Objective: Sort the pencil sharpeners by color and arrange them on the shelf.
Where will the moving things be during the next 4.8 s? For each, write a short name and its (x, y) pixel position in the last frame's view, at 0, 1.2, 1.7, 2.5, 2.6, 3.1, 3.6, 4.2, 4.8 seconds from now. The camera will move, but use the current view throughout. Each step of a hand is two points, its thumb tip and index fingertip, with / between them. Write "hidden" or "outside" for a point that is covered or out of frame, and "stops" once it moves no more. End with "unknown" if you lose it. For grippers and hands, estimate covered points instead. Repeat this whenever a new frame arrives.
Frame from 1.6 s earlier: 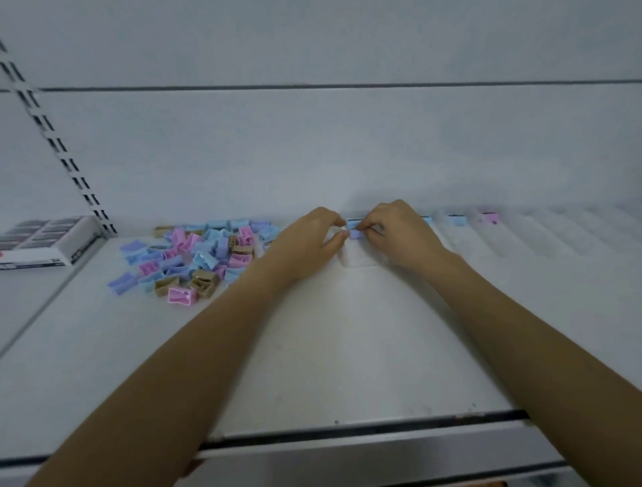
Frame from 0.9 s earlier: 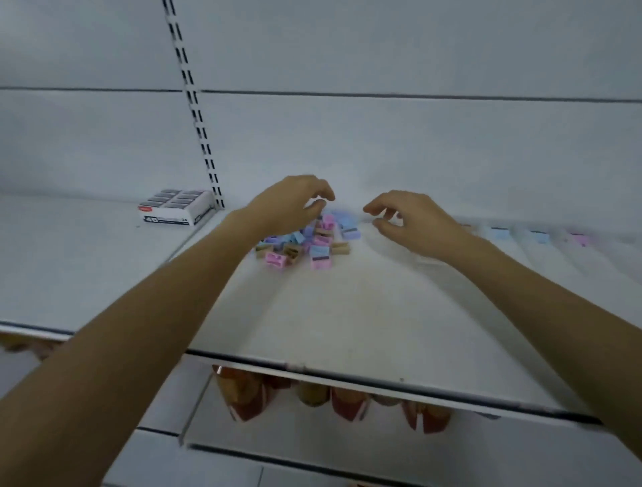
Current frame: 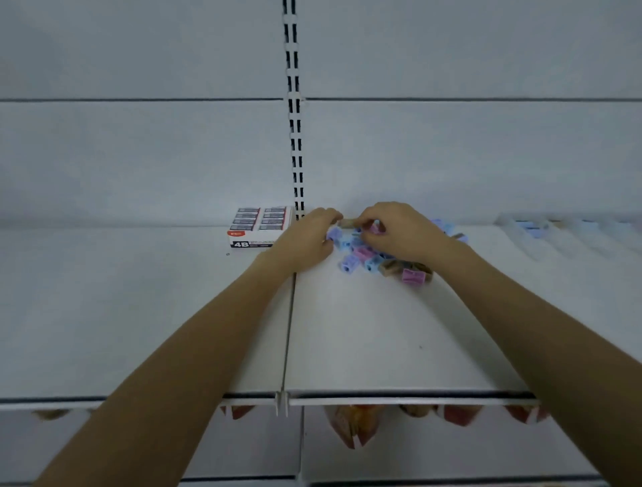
purple pencil sharpener: (334, 234) (334, 222) (340, 217) (586, 215) (587, 215) (573, 226) (570, 235) (578, 234) hidden
light blue pencil sharpener: hidden (358, 226) (382, 212) outside outside (624, 210) (600, 235) (602, 232) hidden
left hand: (327, 237)/(338, 217) (334, 227)/(335, 213) (356, 225)/(345, 209) (587, 220)/(590, 208) (591, 214)/(591, 205) (574, 226)/(566, 221) (574, 224)/(561, 224) (582, 222)/(560, 232) (541, 194)/(525, 188)
right hand: (363, 231)/(354, 223) (361, 232)/(348, 209) (382, 220)/(376, 202) outside/(636, 220) outside/(637, 211) (625, 211)/(611, 204) (611, 226)/(594, 225) (614, 233)/(591, 222) (592, 224)/(565, 210)

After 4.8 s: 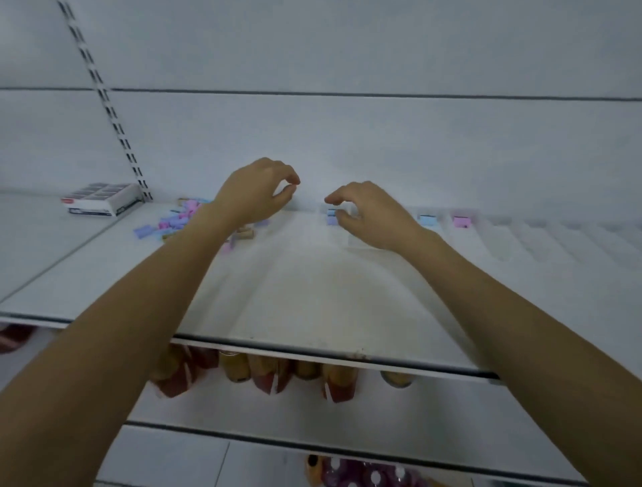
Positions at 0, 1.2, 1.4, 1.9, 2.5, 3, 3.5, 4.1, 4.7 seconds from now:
purple pencil sharpener: (144, 231) (153, 208) (145, 196) (153, 181) (158, 184) (215, 172) (347, 190) (413, 196) (435, 215)
light blue pencil sharpener: hidden hidden hidden (181, 195) (181, 181) (242, 204) (429, 242) (473, 215) (471, 203)
left hand: (294, 179)/(297, 175) (145, 209)/(161, 200) (143, 201)/(146, 195) (148, 184)/(153, 170) (153, 186)/(162, 172) (212, 171)/(224, 162) (348, 189)/(358, 185) (413, 196)/(416, 192) (433, 207)/(430, 205)
right hand: (337, 209)/(326, 196) (173, 197)/(174, 194) (171, 207)/(177, 209) (175, 199)/(174, 186) (167, 181)/(172, 178) (232, 207)/(238, 195) (416, 245)/(417, 233) (472, 217)/(463, 199) (474, 206)/(465, 193)

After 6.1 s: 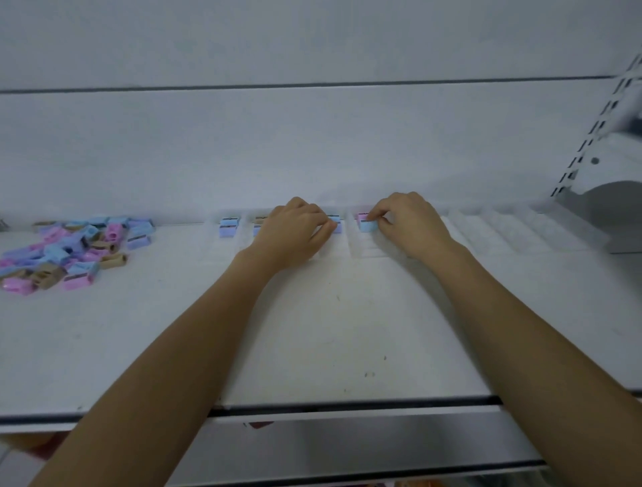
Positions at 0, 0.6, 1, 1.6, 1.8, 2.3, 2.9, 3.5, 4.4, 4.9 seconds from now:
brown pencil sharpener: (44, 225) (44, 225) (44, 225) (44, 225) (44, 225) (40, 227) (2, 208) outside (147, 192) (202, 203)
purple pencil sharpener: hidden hidden hidden (28, 232) (28, 232) (22, 230) (17, 225) (15, 213) (230, 256) (267, 251)
left hand: (335, 219)/(329, 227) (227, 164)/(229, 161) outside/(15, 198) outside outside/(27, 214) (31, 227)/(52, 218) outside/(13, 205) outside (159, 204)/(171, 183) (221, 200)/(228, 199)
right hand: (384, 213)/(368, 213) (255, 242)/(246, 237) (47, 274)/(50, 270) (42, 217)/(38, 215) (62, 212)/(53, 209) (34, 230)/(43, 224) (31, 227)/(35, 217) (29, 219)/(27, 190) (240, 258)/(230, 249) (274, 254)/(263, 247)

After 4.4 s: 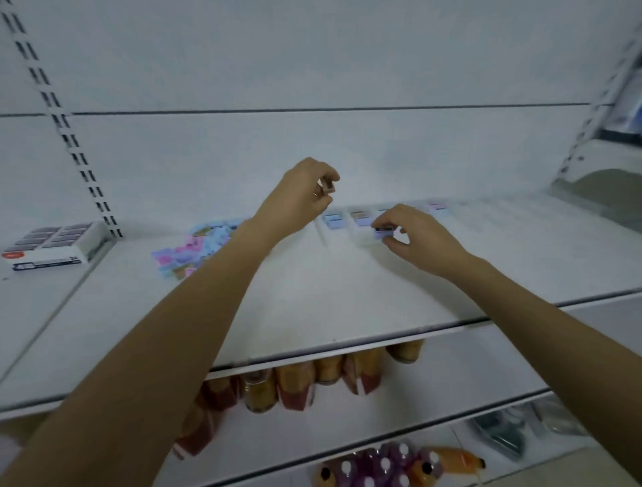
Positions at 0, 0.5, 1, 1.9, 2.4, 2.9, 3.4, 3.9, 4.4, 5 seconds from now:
brown pencil sharpener: (325, 186) (350, 196) (341, 207) (342, 229) stops
purple pencil sharpener: (383, 232) (403, 228) (374, 206) (365, 226) stops
purple pencil sharpener: hidden hidden hidden hidden hidden hidden (167, 253) (167, 253) (154, 249) (150, 231)
left hand: (327, 196)/(333, 180) (364, 193)/(358, 194) (343, 212)/(341, 206) (341, 219)/(338, 222) (338, 217)/(337, 215) (291, 192)/(290, 187) (157, 211)/(165, 209) (156, 253)/(170, 240) (149, 249)/(159, 244) (148, 233)/(158, 229)
right hand: (386, 235)/(375, 229) (404, 232)/(393, 227) (376, 209)/(369, 203) (368, 223)/(361, 224) (373, 218)/(365, 216) (331, 233)/(318, 228) (209, 242)/(199, 236) (186, 245)/(179, 241) (166, 256)/(174, 253) (178, 242)/(184, 242)

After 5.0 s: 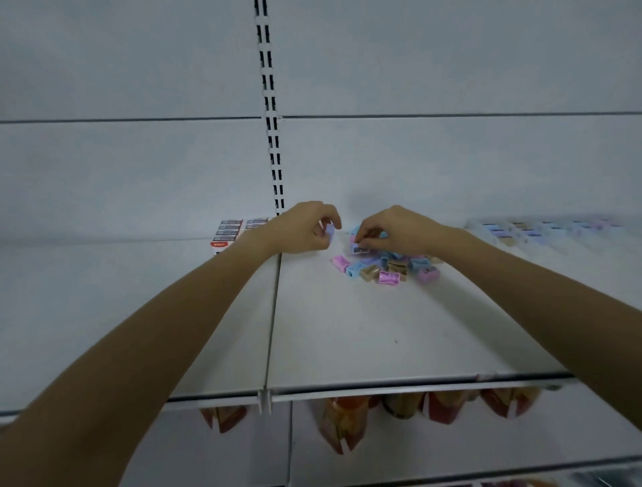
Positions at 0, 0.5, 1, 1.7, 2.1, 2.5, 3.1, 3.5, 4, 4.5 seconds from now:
purple pencil sharpener: (329, 230) (326, 229) (396, 212) (588, 233) (590, 229) (586, 230) (589, 238) (594, 238) stops
purple pencil sharpener: (358, 248) (372, 222) (432, 240) (640, 261) outside (613, 230) (615, 234) (610, 237) (618, 236) (622, 236)
left hand: (330, 232)/(336, 229) (327, 233)/(339, 220) (400, 217)/(404, 207) (590, 232)/(587, 225) (583, 230)/(574, 224) (579, 231)/(571, 228) (573, 235)/(567, 236) (578, 231)/(563, 230) (575, 232)/(561, 230) (573, 234)/(559, 230)
right hand: (358, 243)/(357, 243) (372, 228)/(360, 211) (427, 251)/(424, 239) (633, 264)/(621, 257) (641, 239)/(622, 233) (610, 232)/(597, 224) (606, 231)/(602, 230) (617, 240)/(600, 237) (627, 238)/(600, 238) (626, 240)/(597, 237)

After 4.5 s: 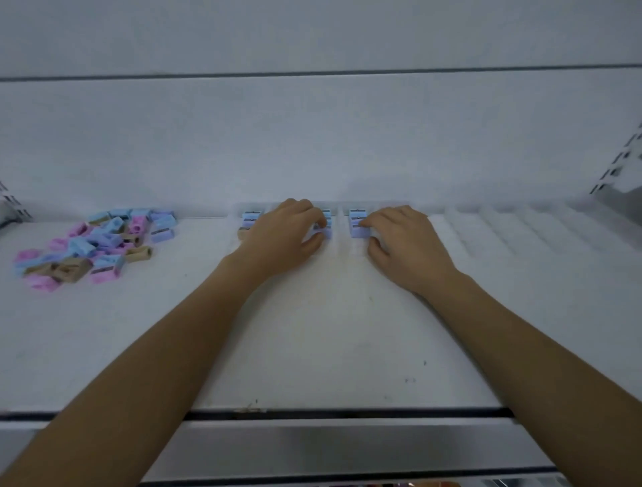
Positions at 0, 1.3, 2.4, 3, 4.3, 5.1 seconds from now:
purple pencil sharpener: (325, 233) (255, 243) hidden hidden hidden hidden
pink pencil sharpener: (28, 256) (28, 256) (36, 201) outside (306, 235) (347, 199)
pink pencil sharpener: (59, 244) (59, 244) (17, 211) (25, 207) (374, 337) (411, 211)
left hand: (323, 227)/(320, 222) outside/(22, 219) (36, 214)/(50, 194) (12, 204)/outside (295, 232)/(321, 226) (342, 198)/(347, 189)
right hand: (374, 236)/(365, 231) (85, 224)/(79, 210) (23, 222)/(18, 211) (31, 213)/(24, 200) (368, 343)/(357, 326) (408, 212)/(403, 206)

